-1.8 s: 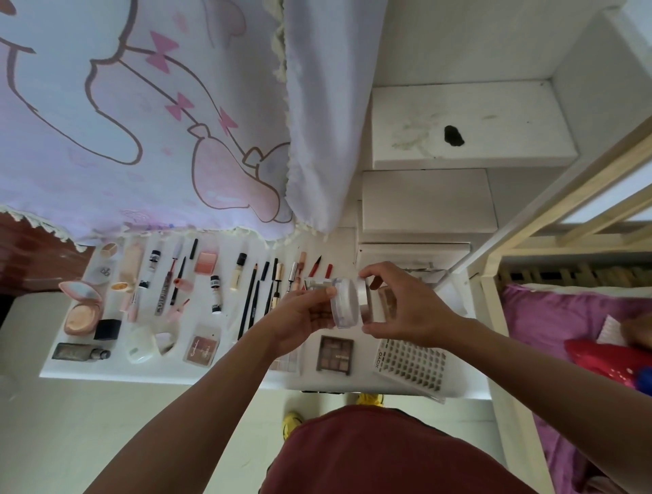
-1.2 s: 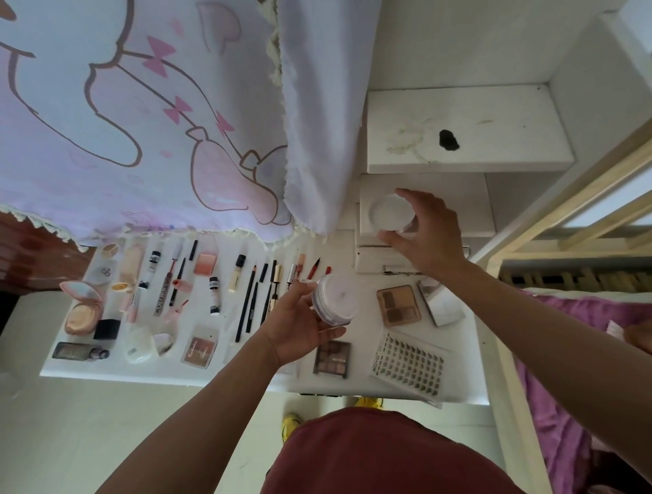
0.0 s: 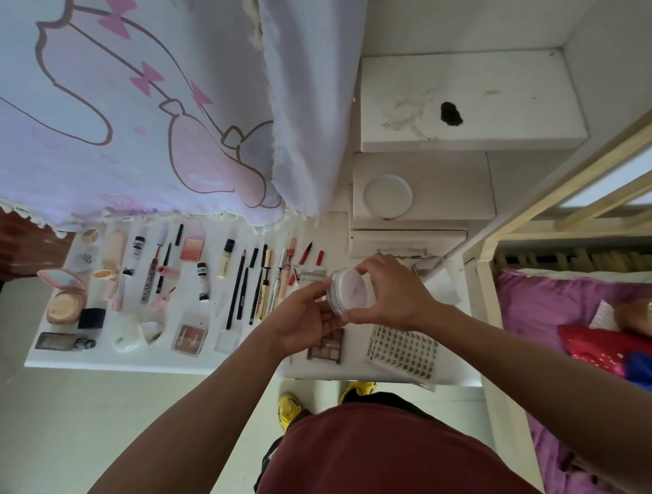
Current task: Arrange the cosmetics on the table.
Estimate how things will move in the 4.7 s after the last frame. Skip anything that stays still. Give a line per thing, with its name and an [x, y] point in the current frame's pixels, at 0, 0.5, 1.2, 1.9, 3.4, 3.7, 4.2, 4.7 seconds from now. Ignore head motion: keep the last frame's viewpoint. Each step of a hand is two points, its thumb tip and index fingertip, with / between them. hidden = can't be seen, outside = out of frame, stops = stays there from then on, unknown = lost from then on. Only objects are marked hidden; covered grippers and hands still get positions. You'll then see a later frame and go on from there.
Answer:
four-color red-brown eyeshadow palette: [189, 338] [189, 338] [189, 338] [180, 341] [135, 290] [122, 290] [114, 306] [121, 312]
left hand: [335, 283]/[350, 287] [274, 329]/[276, 331] [217, 367]/[211, 362] [121, 401]/[123, 395] [132, 311]/[136, 271] [118, 293]/[125, 274] [120, 305]/[130, 283] [125, 318]/[135, 289]
right hand: [341, 317]/[352, 271] [347, 309]/[354, 271] [321, 305]/[329, 280] [182, 355]/[199, 325] [157, 281]/[169, 277] [146, 281]/[151, 280] [114, 308]/[154, 313] [125, 312]/[149, 308]

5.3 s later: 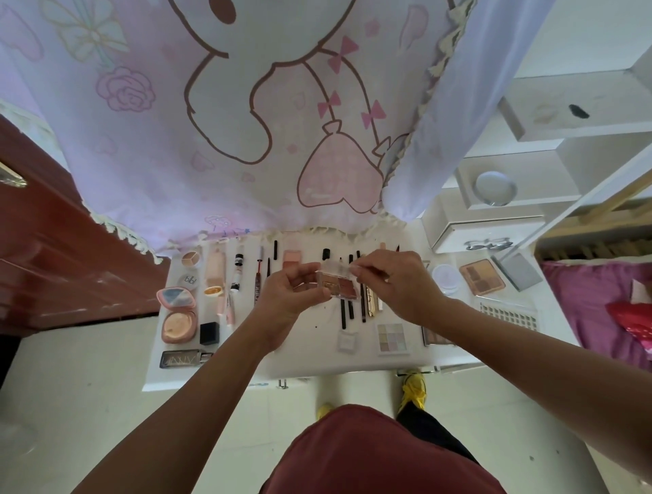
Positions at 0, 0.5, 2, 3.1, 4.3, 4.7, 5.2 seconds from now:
four-color red-brown eyeshadow palette: [336, 284] [319, 323] [311, 339] stops
small white square compact: [347, 341] [347, 341] [344, 338] [346, 295] [345, 343] stops
left hand: [330, 297]/[322, 271] [312, 332]/[307, 324] [300, 357]/[301, 352] [340, 303]/[337, 282] [338, 360]/[331, 349] [346, 368]/[331, 358] [341, 365]/[331, 356]
right hand: [357, 266]/[352, 264] [338, 291]/[338, 293] [350, 354]/[355, 329] [355, 314]/[349, 300] [361, 323]/[360, 322] [348, 324]/[347, 323] [363, 315]/[363, 312]

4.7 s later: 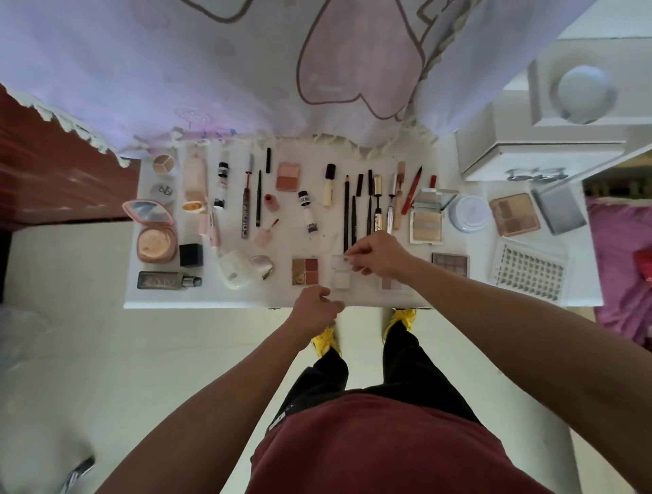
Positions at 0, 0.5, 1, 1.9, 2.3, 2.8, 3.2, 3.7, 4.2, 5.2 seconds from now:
clear pastel eyeshadow palette: [392, 283] [392, 283] [392, 283] [388, 230] [382, 233] [379, 236] [374, 236] [378, 244] [386, 272] [395, 277]
left hand: [342, 305]/[327, 291] [338, 302]/[327, 290] [343, 289]/[340, 281] [373, 234]/[369, 212] [369, 239]/[372, 208] [364, 240]/[368, 206] [351, 220]/[360, 207] [349, 241]/[349, 225] [370, 275]/[366, 260] [387, 287]/[373, 284]
right hand: [350, 259]/[348, 257] [368, 250]/[369, 245] [401, 299]/[404, 257] [391, 262]/[390, 240] [388, 267]/[382, 242] [382, 268]/[381, 236] [394, 262]/[389, 212] [425, 238]/[407, 216] [426, 237]/[421, 241] [398, 229]/[395, 227]

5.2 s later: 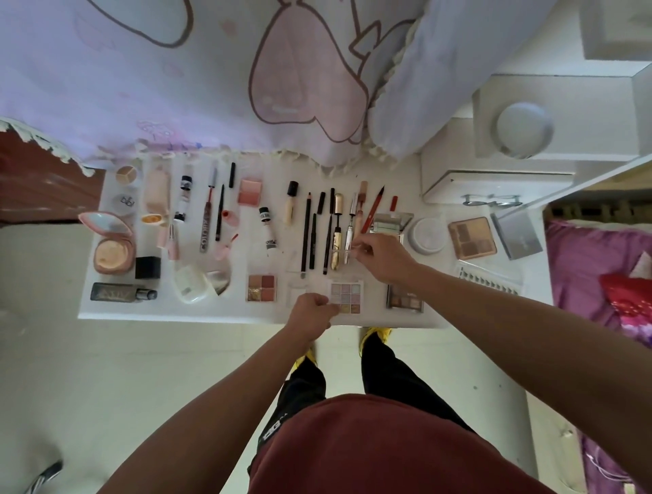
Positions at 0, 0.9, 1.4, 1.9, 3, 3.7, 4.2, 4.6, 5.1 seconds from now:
dark nine-color brown eyeshadow palette: [403, 298] [407, 292] [433, 250] [479, 202] [485, 193] [473, 193] [467, 203] [449, 222] [422, 286]
left hand: [339, 307]/[328, 303] [357, 284]/[357, 281] [410, 247]/[409, 242] [457, 198]/[449, 210] [469, 209]/[469, 174] [479, 198]/[450, 173] [451, 213]/[447, 175] [436, 240]/[429, 211] [411, 302]/[405, 285]
right hand: [352, 250]/[351, 247] [415, 315]/[419, 280] [438, 281]/[437, 229] [495, 206]/[479, 194] [502, 181]/[492, 175] [500, 210]/[477, 186] [509, 198]/[475, 186] [485, 188]/[470, 191] [445, 237]/[433, 245]

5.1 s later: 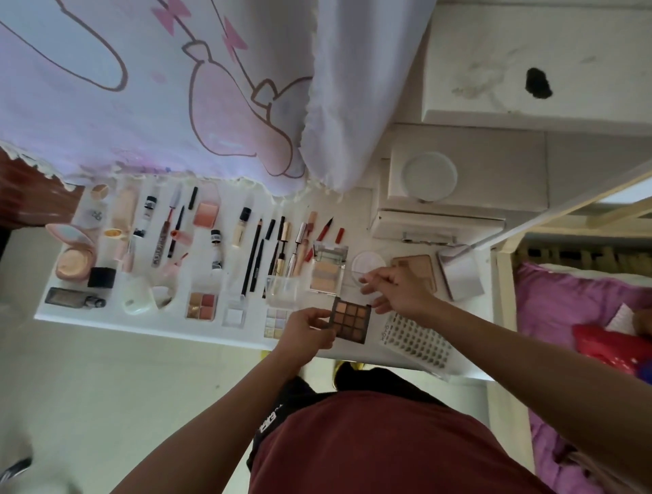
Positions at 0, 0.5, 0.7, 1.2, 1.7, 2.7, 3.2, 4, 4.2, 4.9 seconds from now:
dark nine-color brown eyeshadow palette: [349, 321] [335, 331] stops
clear false eyelash case: [418, 340] [418, 340] [418, 340] [418, 340] [418, 340] [416, 337] [403, 338] [387, 377] [419, 380] [463, 373]
left hand: [332, 336]/[331, 318] [328, 342]/[326, 334] [332, 338]/[329, 330] [328, 308]/[326, 298] [323, 299]/[321, 290] [345, 306]/[344, 298] [344, 321]/[343, 317] [389, 310]/[363, 316] [414, 313]/[393, 323] [436, 317]/[418, 326]
right hand: [368, 275]/[360, 281] [346, 289]/[343, 295] [343, 286]/[344, 291] [393, 282]/[395, 276] [376, 295]/[376, 246] [410, 384]/[415, 328] [393, 374]/[405, 306] [397, 369]/[415, 376] [423, 370]/[433, 375] [469, 344]/[452, 362]

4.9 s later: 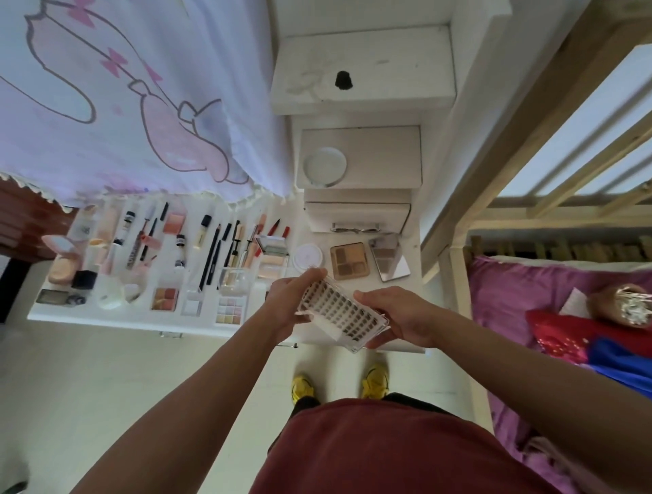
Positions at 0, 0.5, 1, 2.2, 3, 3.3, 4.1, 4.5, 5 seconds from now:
clear false eyelash case: [343, 314] [337, 298] [329, 280] [335, 252] [324, 264] [326, 266] [318, 254] [337, 294] [338, 319]
left hand: [325, 272]/[325, 289] [321, 254]/[322, 270] [317, 234]/[316, 248] [297, 247]/[286, 232] [300, 248]/[293, 236] [308, 253]/[294, 237] [305, 255]/[290, 235] [315, 317]/[305, 286] [321, 339]/[308, 321]
right hand: [354, 293]/[347, 313] [343, 276]/[333, 296] [339, 281]/[330, 294] [356, 254]/[354, 232] [325, 261]/[330, 263] [332, 262]/[335, 264] [349, 244]/[350, 244] [375, 244]/[376, 251] [360, 260]/[361, 271]

